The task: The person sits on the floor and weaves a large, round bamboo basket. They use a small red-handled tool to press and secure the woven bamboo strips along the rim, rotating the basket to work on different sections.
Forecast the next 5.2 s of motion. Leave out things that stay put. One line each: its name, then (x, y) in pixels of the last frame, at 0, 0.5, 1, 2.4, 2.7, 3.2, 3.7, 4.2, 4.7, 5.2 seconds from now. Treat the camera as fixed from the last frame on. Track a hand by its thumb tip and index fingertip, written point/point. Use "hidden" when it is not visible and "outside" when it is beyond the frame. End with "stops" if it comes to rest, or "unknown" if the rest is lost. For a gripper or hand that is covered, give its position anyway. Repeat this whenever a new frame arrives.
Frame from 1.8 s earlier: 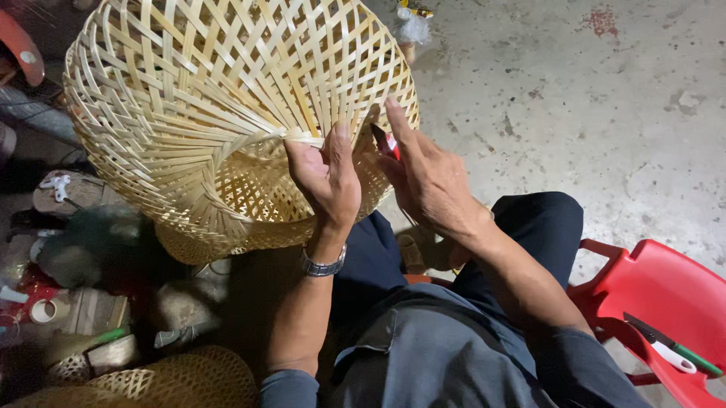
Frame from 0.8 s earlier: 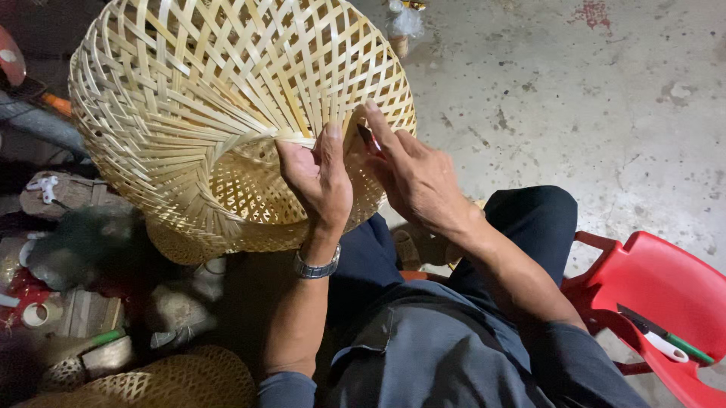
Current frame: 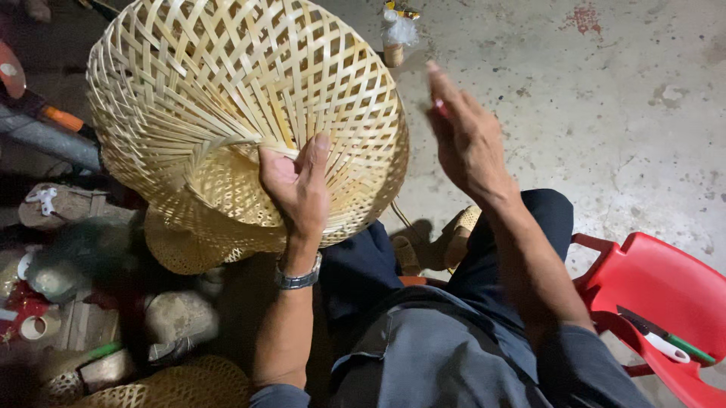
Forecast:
large round woven bamboo basket: (247, 122) (224, 110) (243, 113) (259, 134) (234, 123) (221, 126) (251, 134) (252, 114) (237, 109) (223, 113)
small knife with red collar and long handle: (440, 109) (396, 125) (415, 130) (435, 132) (386, 148) (370, 143) (391, 143) (397, 145) (404, 147) (404, 139)
left hand: (322, 139)/(290, 114) (327, 148)/(301, 123) (326, 142)/(301, 116) (320, 146)/(293, 112) (335, 151)/(309, 124) (346, 152)/(315, 124) (342, 151)/(323, 130) (344, 142)/(315, 108) (343, 143)/(318, 116) (351, 147)/(325, 124)
right hand: (421, 109)/(432, 67) (385, 146)/(394, 71) (392, 138)/(390, 97) (411, 130)/(400, 94) (381, 163)/(384, 105) (366, 160)/(369, 98) (389, 154)/(355, 122) (410, 146)/(406, 114) (393, 157)/(413, 97) (393, 152)/(416, 88)

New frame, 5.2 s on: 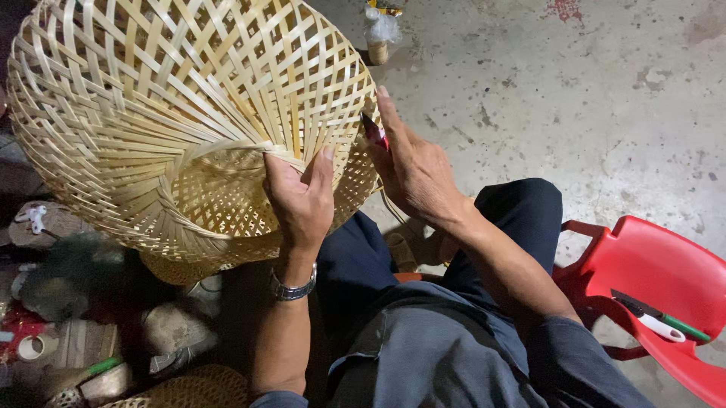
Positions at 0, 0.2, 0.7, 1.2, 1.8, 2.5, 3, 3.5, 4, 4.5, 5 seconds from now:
large round woven bamboo basket: (195, 122) (187, 129) (280, 140) (286, 133) (265, 136) (223, 106) (246, 112) (219, 110) (247, 118) (250, 122) (242, 110)
small knife with red collar and long handle: (381, 138) (404, 140) (451, 145) hidden hidden (408, 138) (386, 134) (359, 130) (377, 147) stops
left hand: (328, 149)/(301, 127) (322, 149)/(303, 133) (333, 145)/(306, 104) (336, 137)/(305, 93) (322, 136)/(295, 107) (300, 134)/(257, 90) (273, 116)/(243, 86) (274, 117)/(229, 82) (269, 121)/(248, 96) (250, 120)/(240, 105) (253, 115)/(233, 94)
right hand: (372, 152)/(389, 87) (374, 143)/(366, 97) (434, 145)/(390, 121) (414, 147)/(372, 129) (422, 121)/(409, 91) (373, 146)/(374, 111) (387, 141)/(389, 98) (350, 143)/(351, 94) (364, 166)/(345, 134) (423, 113)/(426, 82) (382, 159)/(382, 99)

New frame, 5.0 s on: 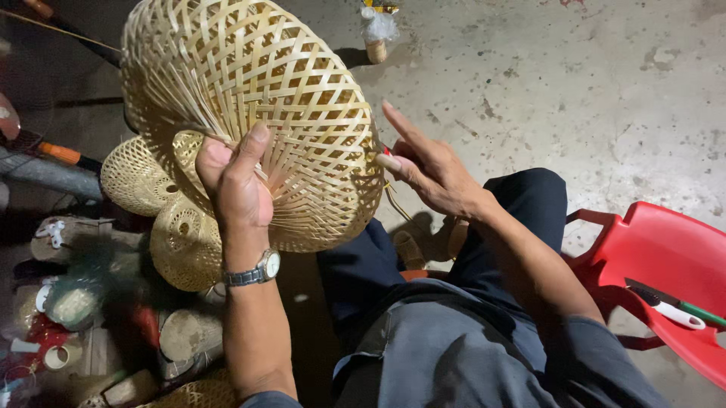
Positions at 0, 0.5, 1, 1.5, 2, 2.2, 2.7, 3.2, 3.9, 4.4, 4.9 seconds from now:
large round woven bamboo basket: (252, 122) (218, 117) (228, 127) (231, 132) (230, 130) (227, 131) (232, 134) (235, 129) (240, 132) (235, 134) (251, 117)
small knife with red collar and long handle: (389, 154) (392, 148) (398, 150) (404, 139) (380, 137) (376, 141) (378, 148) (396, 138) (380, 167) (375, 164) (422, 146)
left hand: (262, 126)/(243, 107) (275, 136)/(235, 104) (272, 136)/(243, 106) (291, 148)/(263, 119) (312, 153)/(282, 118) (310, 153)/(281, 121) (309, 155)/(279, 122) (306, 159)/(279, 116) (311, 151)/(303, 124) (308, 155)/(301, 127) (321, 168)/(326, 150)
right hand: (390, 165)/(388, 104) (378, 146)/(374, 99) (390, 158)/(369, 131) (383, 149)/(388, 128) (355, 149)/(353, 117) (357, 152)/(353, 129) (353, 160)/(355, 135) (357, 162)/(377, 85) (353, 174)/(353, 141) (352, 174)/(346, 142) (386, 160)/(405, 100)

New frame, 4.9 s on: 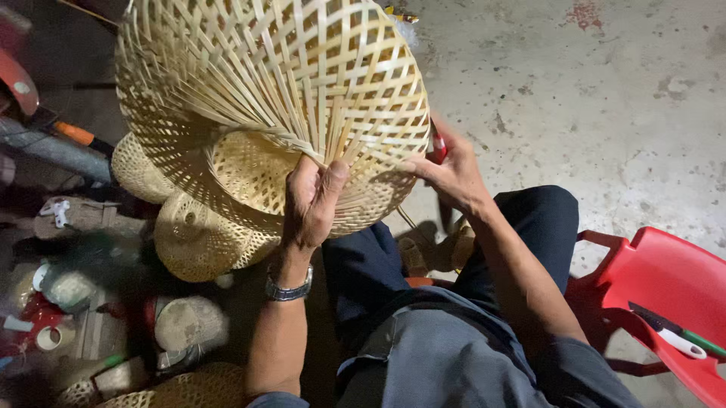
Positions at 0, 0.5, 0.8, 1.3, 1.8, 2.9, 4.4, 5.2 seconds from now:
large round woven bamboo basket: (272, 111) (287, 132) (277, 137) (263, 123) (254, 94) (253, 103) (271, 94) (257, 109)
small knife with red collar and long handle: (439, 152) (426, 175) (421, 183) (415, 135) (430, 151) (426, 157) (433, 155) (399, 172)
left hand: (338, 167)/(343, 149) (318, 149)/(317, 138) (317, 154)/(299, 129) (329, 170)/(316, 140) (343, 178)/(330, 159) (323, 131)/(302, 135) (327, 157)/(299, 129) (325, 137)/(300, 123)
right hand: (402, 163)/(425, 105) (390, 178)/(391, 146) (391, 185)/(395, 150) (383, 148)/(387, 106) (393, 164)/(399, 111) (406, 149)/(392, 137) (399, 160)/(406, 118) (373, 176)/(368, 138)

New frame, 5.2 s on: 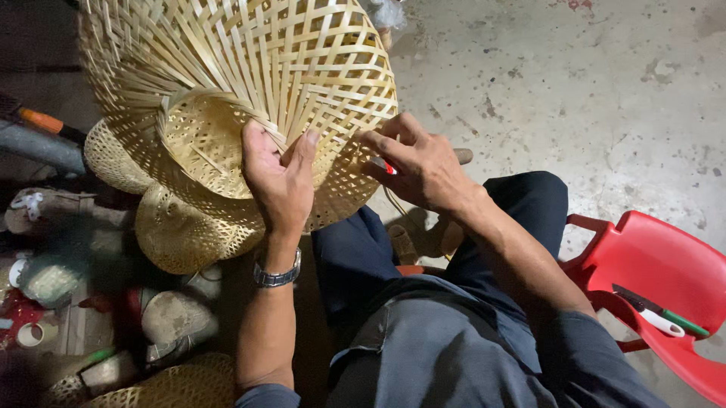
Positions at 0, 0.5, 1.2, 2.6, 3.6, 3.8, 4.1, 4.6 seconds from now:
large round woven bamboo basket: (240, 102) (239, 106) (249, 126) (296, 117) (277, 130) (262, 125) (238, 122) (238, 121)
small knife with red collar and long handle: (391, 167) (387, 173) (403, 174) (419, 216) (463, 159) (442, 156) (396, 148) (410, 140)
left hand: (314, 131)/(287, 117) (310, 134)/(284, 121) (274, 116)/(248, 124) (347, 160)/(341, 155) (333, 165)/(314, 136) (335, 168)/(316, 138) (341, 168)/(325, 141) (340, 172)/(327, 149)
right hand: (365, 171)/(359, 132) (361, 180)/(356, 135) (370, 175)/(378, 132) (420, 186)/(418, 205) (447, 157)/(439, 142) (443, 152)/(433, 109) (391, 160)/(397, 111) (390, 151)/(417, 80)

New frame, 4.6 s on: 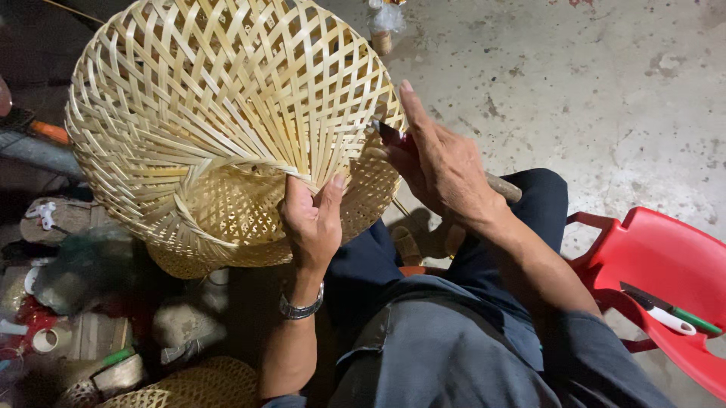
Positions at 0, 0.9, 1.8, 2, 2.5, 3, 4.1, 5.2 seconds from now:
large round woven bamboo basket: (236, 129) (221, 130) (263, 132) (264, 130) (282, 127) (257, 125) (262, 118) (269, 120)
small knife with red collar and long handle: (406, 144) (388, 156) (458, 102) (470, 92) (407, 159) (390, 149) (449, 143) (393, 157)
left hand: (339, 176)/(325, 154) (341, 179)/(321, 153) (336, 180)/(327, 151) (329, 183)/(319, 155) (347, 176)/(339, 158) (348, 183)/(334, 156) (322, 162)/(317, 148) (306, 134)/(287, 117)
right hand: (387, 155)/(411, 84) (373, 172)/(397, 92) (424, 110)/(418, 79) (456, 95)/(473, 48) (396, 182)/(407, 106) (385, 173)/(375, 109) (420, 148)/(420, 127) (376, 185)/(368, 129)

